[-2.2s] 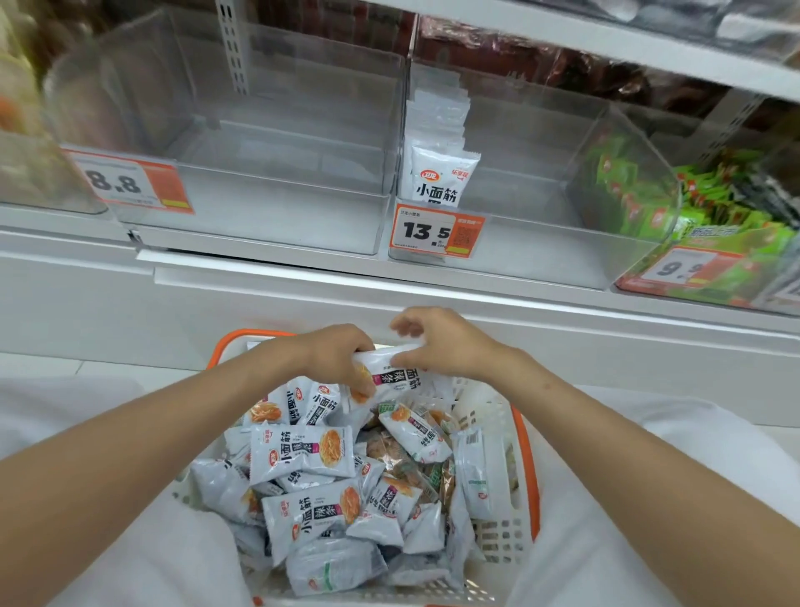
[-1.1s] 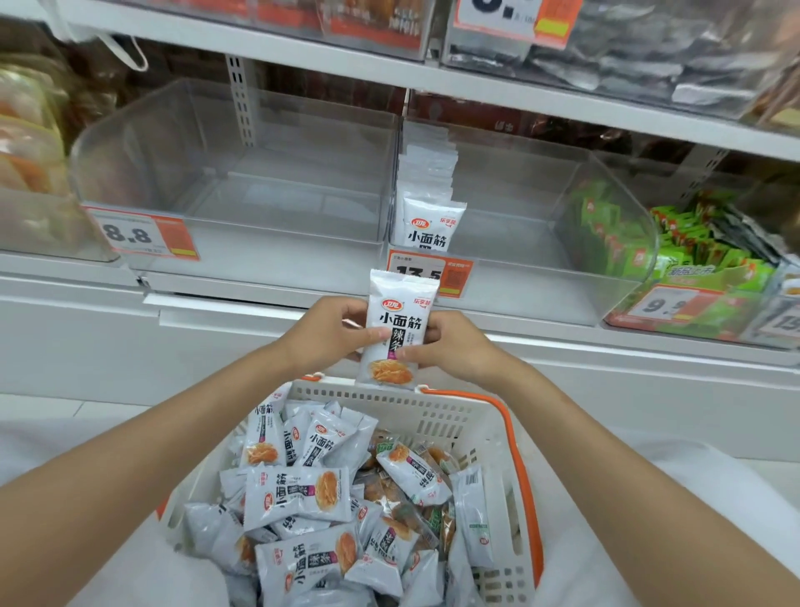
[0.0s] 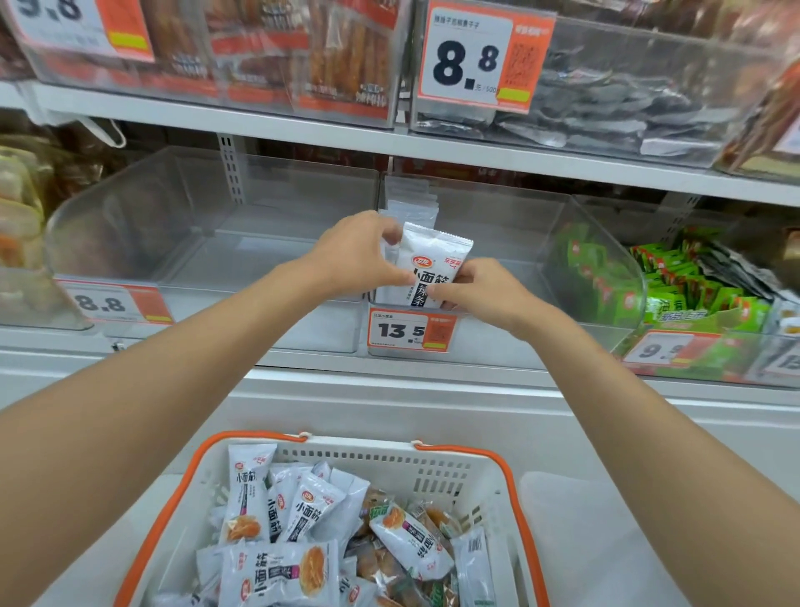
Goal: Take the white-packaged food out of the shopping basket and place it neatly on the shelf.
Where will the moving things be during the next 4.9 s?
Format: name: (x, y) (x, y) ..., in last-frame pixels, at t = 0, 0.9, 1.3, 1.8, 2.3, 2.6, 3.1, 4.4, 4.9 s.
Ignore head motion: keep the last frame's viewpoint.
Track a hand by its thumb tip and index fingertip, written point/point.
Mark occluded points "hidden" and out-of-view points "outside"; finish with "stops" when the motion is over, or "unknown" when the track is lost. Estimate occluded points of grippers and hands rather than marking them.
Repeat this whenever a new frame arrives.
white snack packet: (428, 267) (414, 281) (403, 289) stops
white snack packet: (411, 541) (411, 541) (411, 541) (411, 541) (411, 541) (411, 541) (395, 534) (372, 425) (370, 421)
left hand: (418, 275)/(408, 244) (401, 259)/(392, 271) (397, 264)/(403, 218) (397, 267)/(405, 244) (397, 281)/(388, 283) (338, 429)/(338, 436) (311, 483)/(312, 494) (375, 435)/(382, 429) (369, 385)/(371, 397)
right hand: (427, 293)/(421, 291) (430, 261)/(431, 257) (423, 236)/(415, 273) (423, 225)/(404, 286) (440, 272)/(431, 275) (388, 443)/(383, 453) (432, 575)/(405, 519) (394, 386)/(390, 397) (378, 426)/(378, 403)

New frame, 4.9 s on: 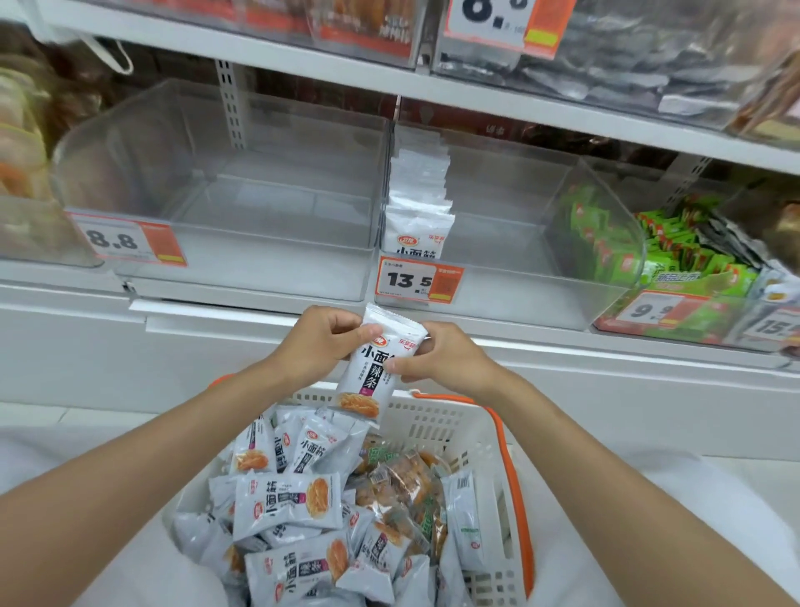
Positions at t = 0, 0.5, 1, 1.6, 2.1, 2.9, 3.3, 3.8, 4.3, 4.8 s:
white snack packet: (378, 364) (460, 185) (434, 211) (430, 226) (420, 233) (413, 237) stops
white snack packet: (350, 441) (350, 441) (350, 441) (350, 441) (350, 441) (350, 441) (350, 441) (350, 441) (350, 441) (367, 428)
left hand: (378, 330)/(379, 343) (446, 192)/(457, 166) (421, 225)/(420, 200) (432, 225)/(414, 210) (429, 244)/(405, 212) (435, 195)/(405, 157) (436, 195)/(409, 165) (397, 289)/(394, 290) (316, 408)/(314, 413) (337, 433)/(333, 415)
right hand: (385, 368)/(385, 348) (457, 212)/(456, 184) (433, 238)/(433, 223) (426, 247)/(436, 259) (448, 207)/(441, 231) (451, 145)/(405, 176) (436, 173)/(392, 211) (427, 305)/(421, 308) (371, 452)/(368, 429) (386, 402)/(381, 389)

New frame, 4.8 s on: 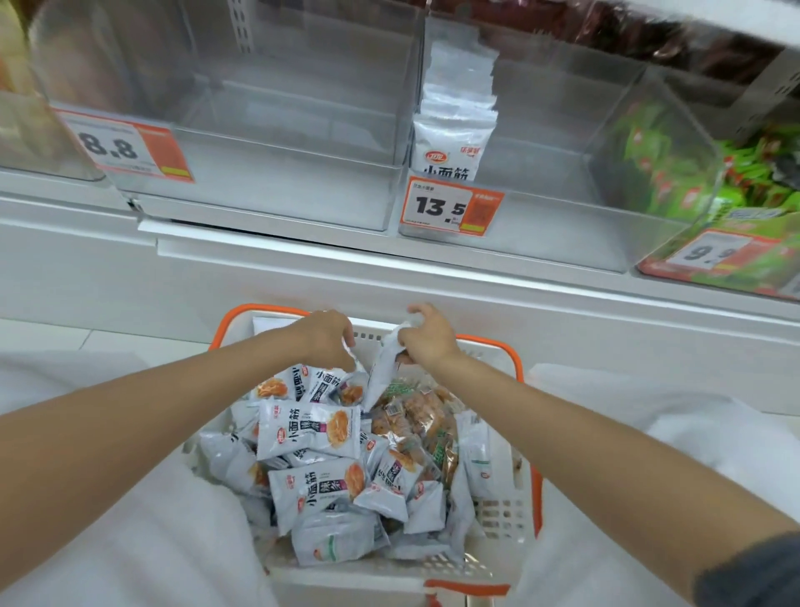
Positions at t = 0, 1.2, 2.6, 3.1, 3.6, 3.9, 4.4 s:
white snack packet: (385, 363) (395, 318) (503, 110) (484, 92) (490, 86) (505, 65) (505, 65)
left hand: (355, 366)/(352, 348) (371, 352)/(379, 338) (479, 48)/(478, 42) (480, 53)/(474, 39) (485, 51)/(478, 42) (470, 49)/(467, 54) (371, 300)/(372, 306)
right hand: (406, 338)/(401, 324) (424, 332)/(424, 321) (482, 140)/(492, 144) (480, 131)/(486, 130) (480, 121)/(505, 116) (521, 129)/(517, 124) (423, 349)/(415, 345)

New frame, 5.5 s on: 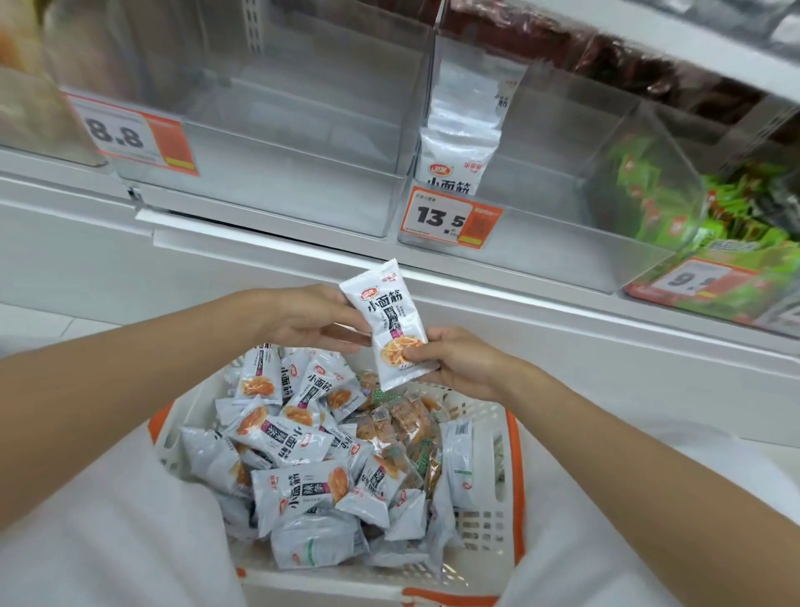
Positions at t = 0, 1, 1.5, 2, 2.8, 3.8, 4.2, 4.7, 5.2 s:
white snack packet: (389, 323) (421, 308) (590, 122) (503, 122) (509, 120) (514, 116) stops
white snack packet: (312, 389) (312, 389) (312, 389) (312, 389) (312, 389) (312, 389) (326, 385) (387, 321) (422, 283)
left hand: (374, 332)/(382, 325) (408, 291)/(413, 286) (482, 86)/(481, 84) (471, 105)/(472, 99) (480, 102)/(476, 90) (316, 336)/(313, 339) (310, 373)/(291, 362) (388, 371)/(381, 358) (442, 262)/(428, 297)
right hand: (403, 359)/(391, 347) (413, 348)/(407, 331) (551, 170)/(544, 163) (468, 153)/(487, 154) (493, 157)/(513, 159) (364, 382)/(370, 367) (351, 372)/(353, 372) (416, 328)/(411, 321) (424, 313)/(417, 298)

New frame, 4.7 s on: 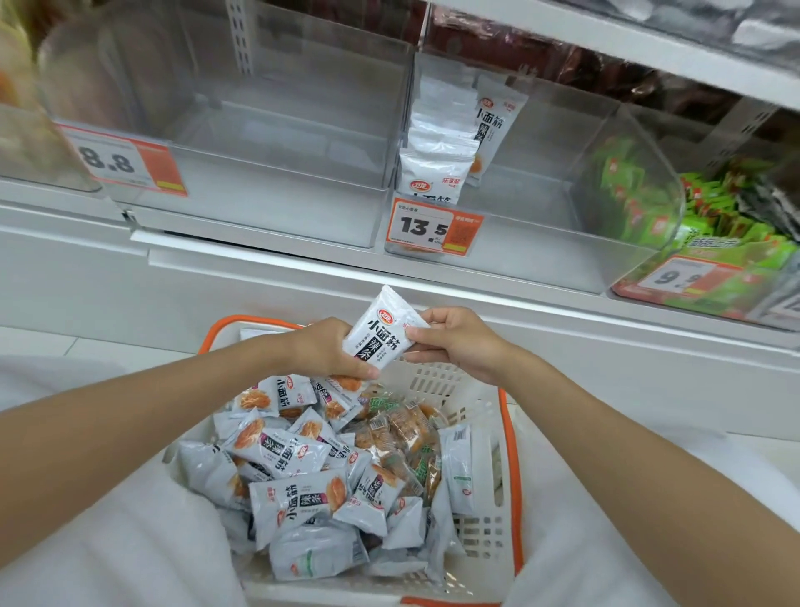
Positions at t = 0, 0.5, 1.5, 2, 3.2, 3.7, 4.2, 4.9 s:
white snack packet: (381, 330) (412, 291) (475, 148) (472, 139) (490, 123) stops
white snack packet: (335, 400) (335, 400) (335, 400) (335, 400) (335, 400) (335, 400) (330, 388) (356, 350)
left hand: (379, 379)/(373, 367) (424, 271)/(416, 305) (454, 93)/(449, 71) (451, 87)/(448, 68) (415, 254)/(410, 253) (307, 351)/(301, 359) (310, 364)/(308, 372) (349, 311)/(338, 324)
right hand: (405, 336)/(400, 329) (410, 321)/(405, 307) (481, 166)/(477, 158) (445, 167)/(470, 145) (438, 276)/(432, 271) (358, 406)/(372, 420) (352, 417)/(352, 414) (400, 380)/(400, 367)

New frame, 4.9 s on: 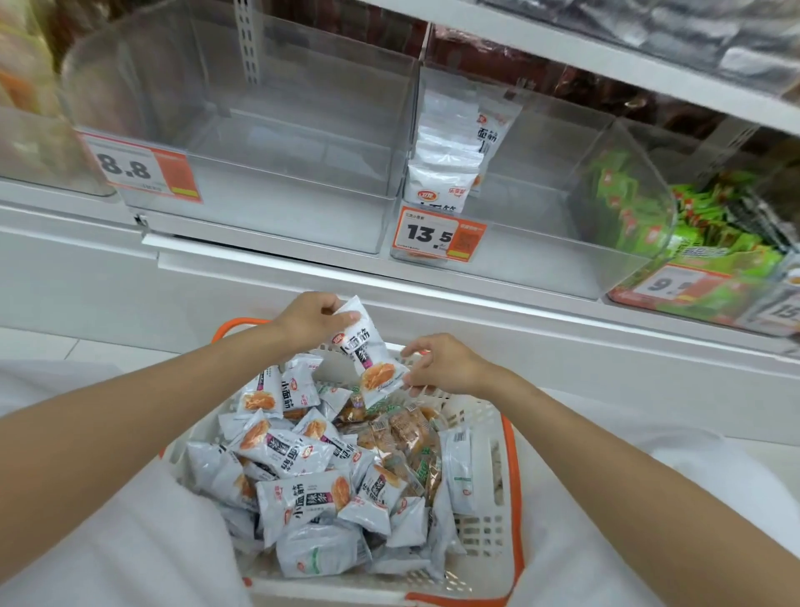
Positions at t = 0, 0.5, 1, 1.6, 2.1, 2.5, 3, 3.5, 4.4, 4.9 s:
white snack packet: (368, 352) (364, 333) (369, 345) (383, 325) (425, 270) (542, 166) (482, 152) (478, 157) (490, 153) (490, 153)
left hand: (355, 314)/(344, 326) (357, 294)/(340, 314) (370, 307)/(354, 319) (381, 318)/(378, 306) (416, 281)/(419, 262) (474, 111)/(475, 108) (464, 111)/(460, 91) (467, 110)/(461, 90) (460, 174)/(452, 175) (323, 365)/(319, 370)
right hand: (405, 381)/(404, 369) (376, 390)/(374, 372) (381, 398)/(376, 377) (373, 356)/(371, 345) (413, 317)/(408, 296) (525, 193)/(519, 185) (453, 177)/(465, 173) (480, 182)/(468, 169) (487, 203)/(483, 196) (394, 437)/(397, 436)

